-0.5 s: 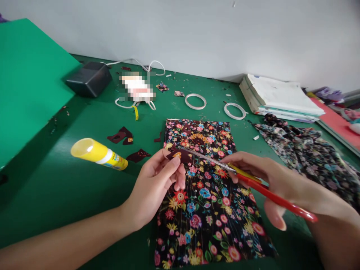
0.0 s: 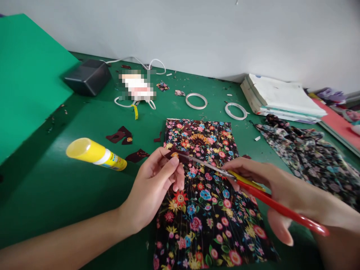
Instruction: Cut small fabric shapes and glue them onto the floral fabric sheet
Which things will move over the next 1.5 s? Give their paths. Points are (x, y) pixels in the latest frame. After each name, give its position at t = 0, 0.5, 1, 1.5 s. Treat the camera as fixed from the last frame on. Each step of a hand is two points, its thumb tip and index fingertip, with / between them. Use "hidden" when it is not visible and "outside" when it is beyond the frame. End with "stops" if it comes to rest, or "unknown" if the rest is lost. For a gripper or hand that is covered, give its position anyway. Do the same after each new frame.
red and yellow handled scissors: (239, 181) (232, 183) stops
right hand: (259, 232)/(217, 175) (242, 235)/(213, 176) (238, 240)/(214, 179) (224, 186)/(214, 178)

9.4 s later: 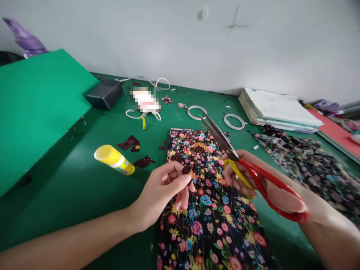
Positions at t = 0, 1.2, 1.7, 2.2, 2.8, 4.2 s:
red and yellow handled scissors: (241, 162) (221, 160) hidden hidden (233, 192) (234, 191)
left hand: (191, 174)/(187, 185) (189, 172)/(183, 184) (188, 169)/(179, 182) stops
right hand: (295, 202)/(223, 162) (212, 176)/(207, 158) unknown

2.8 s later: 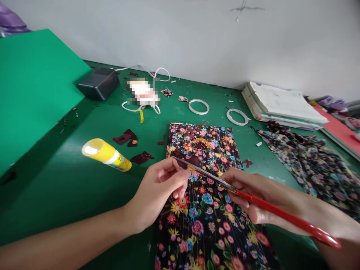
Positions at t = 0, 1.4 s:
right hand: (241, 220)/(219, 192) (237, 213)/(218, 186)

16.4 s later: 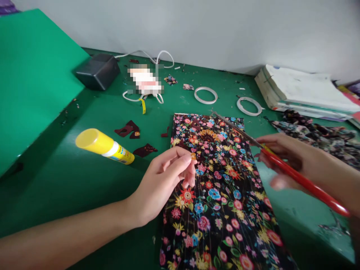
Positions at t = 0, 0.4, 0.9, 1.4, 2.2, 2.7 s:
red and yellow handled scissors: (267, 152) (247, 141) (247, 138) stops
small maroon fabric piece with orange motif: (193, 157) (200, 169) (209, 179) (238, 139) (274, 143) (239, 190)
yellow glue stick: (109, 148) (109, 148) (109, 148) (109, 148) (216, 214) (207, 181)
yellow glue stick cap: (93, 140) (93, 140) (93, 140) (93, 140) (255, 174) hidden
left hand: (193, 154)/(192, 171) (200, 168)/(197, 183) (207, 193)/(208, 203) (119, 159)/(107, 129) (225, 223)/(215, 225) (203, 183)/(208, 174)
right hand: (260, 178)/(251, 148) (249, 147)/(247, 134) (212, 173)/(219, 181) (245, 134)/(247, 137) (277, 148)/(271, 154) (242, 196)/(242, 191)

